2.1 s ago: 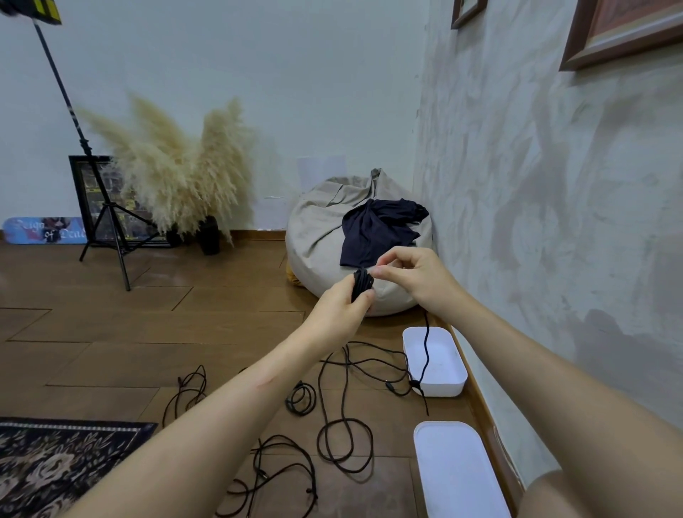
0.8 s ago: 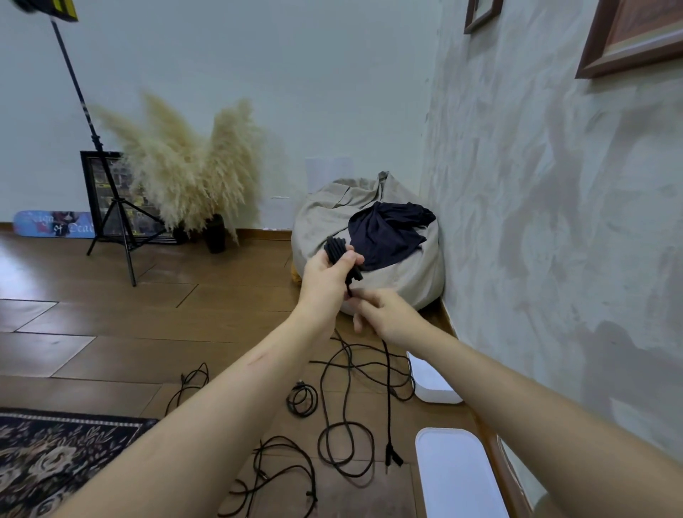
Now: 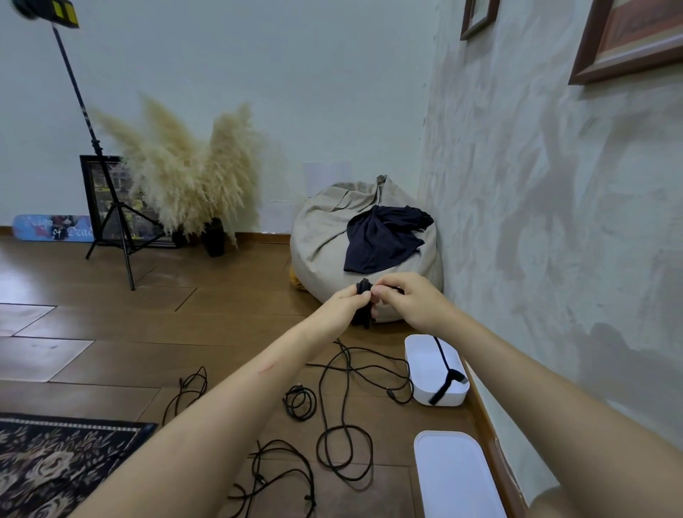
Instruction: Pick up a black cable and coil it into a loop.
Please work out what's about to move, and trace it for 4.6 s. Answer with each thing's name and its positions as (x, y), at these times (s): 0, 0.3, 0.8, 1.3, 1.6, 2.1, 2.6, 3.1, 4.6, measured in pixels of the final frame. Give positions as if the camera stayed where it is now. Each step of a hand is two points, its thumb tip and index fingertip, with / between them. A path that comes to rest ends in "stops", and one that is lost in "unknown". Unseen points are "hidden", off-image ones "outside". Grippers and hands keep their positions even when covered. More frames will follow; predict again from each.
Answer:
black USB cable with tie strap: (364, 299) (366, 303) (371, 306) (372, 302) (373, 293) (375, 283) (338, 263) (348, 282) (369, 295)
left hand: (367, 292)/(381, 296) (375, 303)/(378, 316) (379, 298)/(380, 319) (380, 297)/(381, 316) (381, 295)/(387, 305) (383, 285)/(389, 293) (347, 265)/(350, 273) (357, 281)/(363, 284) (377, 311)/(383, 297)
right hand: (375, 287)/(371, 303) (374, 289)/(377, 296) (383, 287)/(383, 291) (385, 282)/(386, 285) (385, 280)/(383, 282) (385, 284)/(373, 287) (347, 309)/(344, 324) (359, 295)/(356, 301) (374, 302)/(366, 283)

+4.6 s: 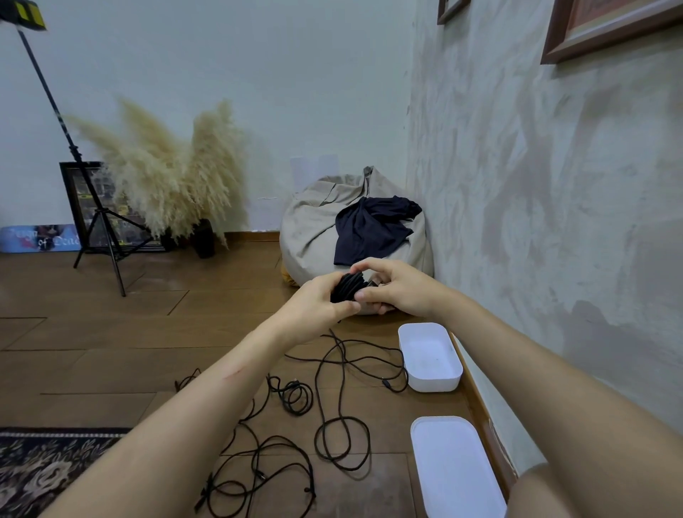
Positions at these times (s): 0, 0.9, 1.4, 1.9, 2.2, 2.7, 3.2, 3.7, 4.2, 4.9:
black USB cable with tie strap: (350, 287) (353, 284) (349, 280) (353, 278) (352, 278) (358, 284) (334, 281) (334, 288) (330, 288) (348, 308)
left hand: (359, 302)/(364, 288) (364, 295)/(363, 284) (362, 294)/(360, 283) (368, 294)/(365, 281) (370, 292)/(365, 278) (367, 298)/(365, 278) (344, 284)/(340, 278) (347, 288)/(342, 283) (336, 286)/(332, 283) (357, 307)/(344, 297)
right hand: (356, 293)/(348, 275) (360, 289)/(350, 270) (358, 292)/(348, 272) (362, 283)/(349, 265) (362, 282)/(351, 266) (365, 288)/(355, 272) (351, 274)/(353, 274) (352, 286)/(360, 280) (343, 298)/(348, 292) (335, 290)/(347, 315)

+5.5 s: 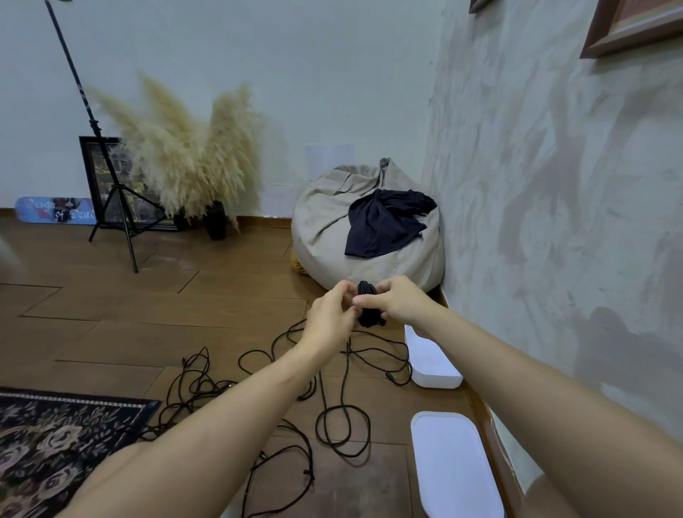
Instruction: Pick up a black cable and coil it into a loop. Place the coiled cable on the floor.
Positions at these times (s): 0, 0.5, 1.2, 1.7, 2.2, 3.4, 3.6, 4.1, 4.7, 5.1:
black USB cable with tie strap: (367, 303) (345, 375) (351, 465) (354, 493) (354, 490) (358, 494) (358, 497) (354, 507) (363, 513) (358, 505)
left hand: (354, 304)/(359, 296) (340, 375)/(341, 375) (340, 470)/(337, 469) (334, 488)/(327, 494) (349, 497)/(346, 482) (363, 517)/(353, 481) outside/(351, 484) outside/(346, 494) outside/(357, 498) (350, 474)/(344, 461)
right hand: (351, 299)/(363, 307) (341, 374)/(347, 385) (358, 474)/(356, 468) (362, 498)/(368, 488) (364, 501)/(366, 497) (386, 481)/(387, 488) (370, 494)/(373, 497) (361, 512)/(368, 510) outside/(369, 503) (372, 466)/(373, 455)

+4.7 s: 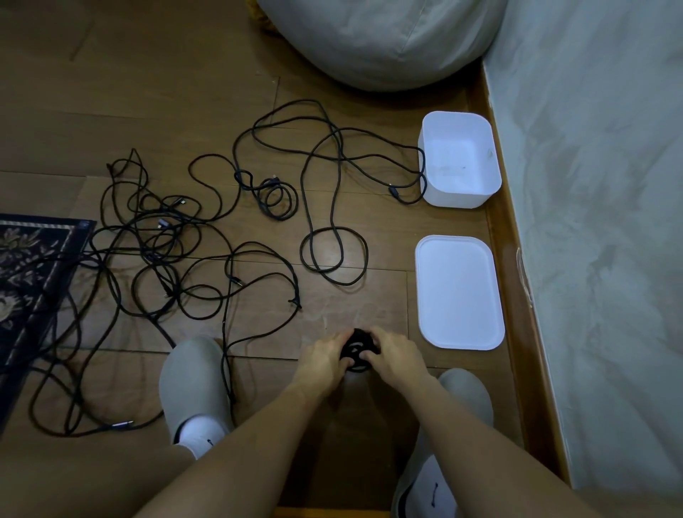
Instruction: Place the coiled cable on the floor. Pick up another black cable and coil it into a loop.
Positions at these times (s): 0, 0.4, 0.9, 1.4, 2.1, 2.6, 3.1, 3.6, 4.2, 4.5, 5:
long black cable: (339, 176) (339, 176) (338, 174) (310, 110) (317, 6) (346, 76) (346, 97) (336, 105) (362, 139) (346, 141) (358, 206)
left hand: (350, 356)/(350, 324) (343, 307)/(335, 291) (341, 277)/(340, 273) outside outside outside outside outside (283, 32)/(294, 15) (293, 13)/(301, 26) (276, 37)/(281, 36)
right hand: (360, 349)/(363, 329) (369, 298)/(370, 285) (358, 269)/(357, 265) (324, 63)/(354, 83) outside outside outside outside/(405, 38) outside outside outside/(402, 48)

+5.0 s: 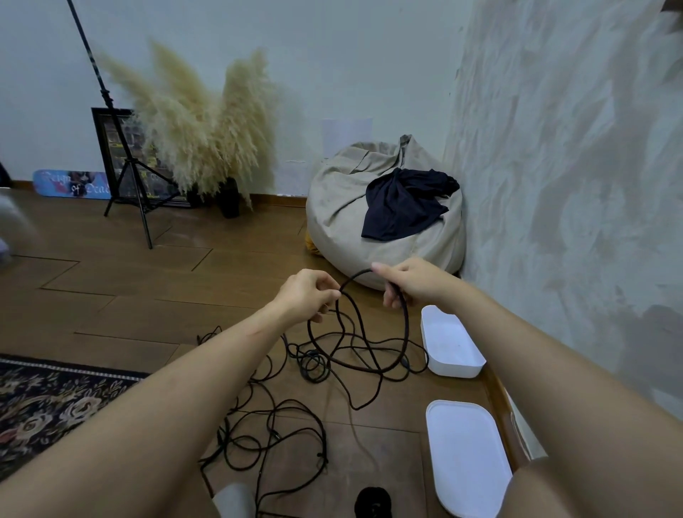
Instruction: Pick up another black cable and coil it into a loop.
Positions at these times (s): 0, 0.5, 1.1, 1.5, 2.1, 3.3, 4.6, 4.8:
long black cable: (374, 366) (372, 313) (348, 264) (345, 260) (342, 244) (347, 231) (367, 245) (361, 236)
left hand: (337, 289)/(339, 288) (345, 272)/(354, 270) (295, 260)/(286, 279) (332, 256)/(333, 266) (331, 244)/(333, 243) (319, 221)/(319, 224) (333, 270)/(323, 291) (343, 267)/(329, 288)
right hand: (370, 264)/(385, 298) (366, 293)/(365, 280) (391, 266)/(394, 272) (354, 261)/(355, 268) (349, 255)/(357, 267) (364, 254)/(368, 263) (415, 235)/(413, 245) (393, 266)/(395, 257)

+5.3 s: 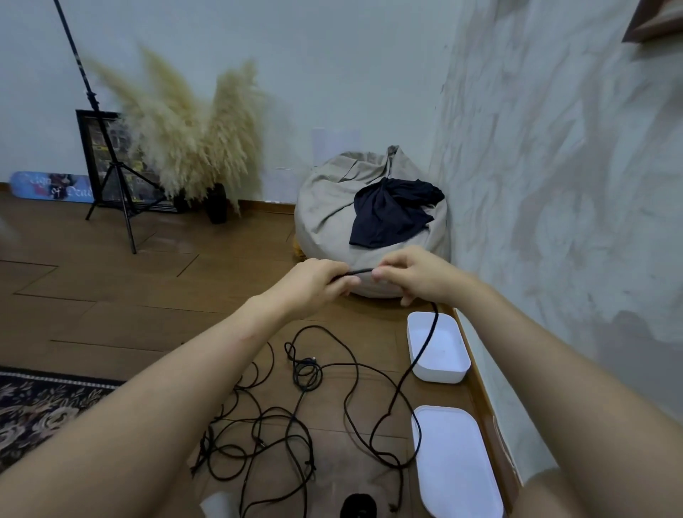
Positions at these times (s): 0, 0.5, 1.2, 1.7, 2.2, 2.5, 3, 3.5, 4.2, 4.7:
long black cable: (363, 271) (367, 250) (400, 243) (395, 277) (387, 260) (395, 252) (394, 252) (384, 245) (388, 261) (387, 259)
left hand: (357, 277)/(340, 292) (342, 270)/(329, 288) (342, 257)/(338, 274) (373, 273)/(360, 285) (352, 260)/(349, 276) (356, 265)/(351, 284) (338, 272)/(326, 291) (339, 263)/(331, 282) (338, 249)/(328, 267) (333, 254)/(327, 271)
right hand: (373, 269)/(375, 284) (398, 248)/(402, 264) (406, 278)/(409, 249) (398, 268)/(412, 259) (415, 280)/(412, 258) (431, 254)/(430, 270) (444, 251)/(442, 261) (431, 244)/(437, 265) (418, 285)/(419, 262) (429, 297)/(429, 292)

